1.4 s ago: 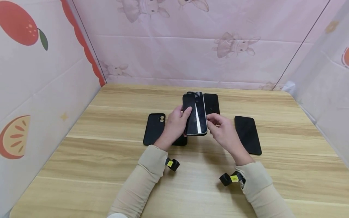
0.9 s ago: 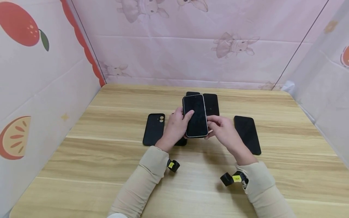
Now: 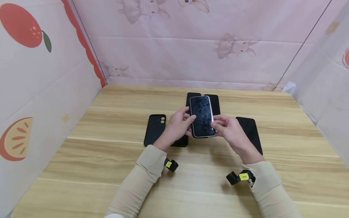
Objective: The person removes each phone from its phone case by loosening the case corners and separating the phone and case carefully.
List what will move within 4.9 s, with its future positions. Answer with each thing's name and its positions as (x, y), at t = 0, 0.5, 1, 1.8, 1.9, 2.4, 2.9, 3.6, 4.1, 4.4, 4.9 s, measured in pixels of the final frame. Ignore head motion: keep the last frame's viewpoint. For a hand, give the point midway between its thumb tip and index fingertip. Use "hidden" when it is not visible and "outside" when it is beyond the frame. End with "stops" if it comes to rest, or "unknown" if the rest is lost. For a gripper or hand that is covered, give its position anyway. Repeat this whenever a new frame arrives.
silver-edged smartphone: (202, 116) (216, 112) (230, 103) stops
small black phone case: (198, 118) (196, 118) (201, 125) (201, 132) stops
left hand: (191, 111) (188, 111) (192, 117) (193, 123) (193, 124) (192, 130) (209, 128) (229, 125) (233, 127) (234, 128) (236, 128)
right hand: (207, 121) (222, 115) (234, 107) (235, 105) (235, 106) (238, 108) (246, 112) (250, 130) (249, 131) (248, 131) (240, 130)

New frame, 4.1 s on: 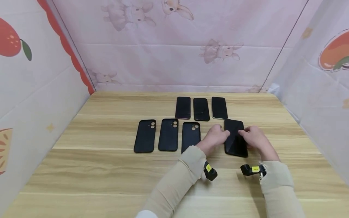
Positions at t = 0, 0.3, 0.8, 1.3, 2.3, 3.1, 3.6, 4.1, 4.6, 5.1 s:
large black smartphone: (236, 138) (234, 140) (228, 140) (214, 137) (202, 146) (197, 143) (194, 139) (185, 129) (186, 124) (187, 124)
large black phone case: (236, 139) (234, 141) (228, 140) (214, 138) (202, 146) (197, 144) (194, 140) (185, 129) (186, 124) (187, 125)
left hand: (222, 129) (223, 130) (225, 129) (210, 127) (200, 131) (198, 128) (195, 126) (183, 114) (183, 118) (183, 117)
right hand: (238, 132) (237, 132) (229, 131) (219, 122) (212, 122) (212, 120) (208, 118) (191, 132) (193, 129) (195, 131)

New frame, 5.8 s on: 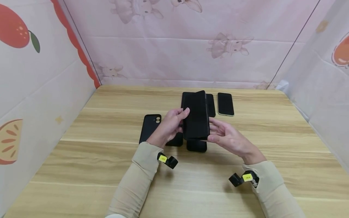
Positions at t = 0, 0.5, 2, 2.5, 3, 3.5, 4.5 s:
large black smartphone: (196, 115) (200, 117) (200, 117) (203, 118) (212, 117) (238, 109) hidden
large black phone case: (196, 116) (198, 118) (198, 119) (199, 120) (202, 120) (216, 124) (228, 137)
left hand: (189, 112) (191, 114) (190, 117) (193, 117) (198, 120) (205, 117) (220, 131)
right hand: (203, 127) (200, 126) (205, 124) (208, 122) (219, 120) (244, 113) unknown

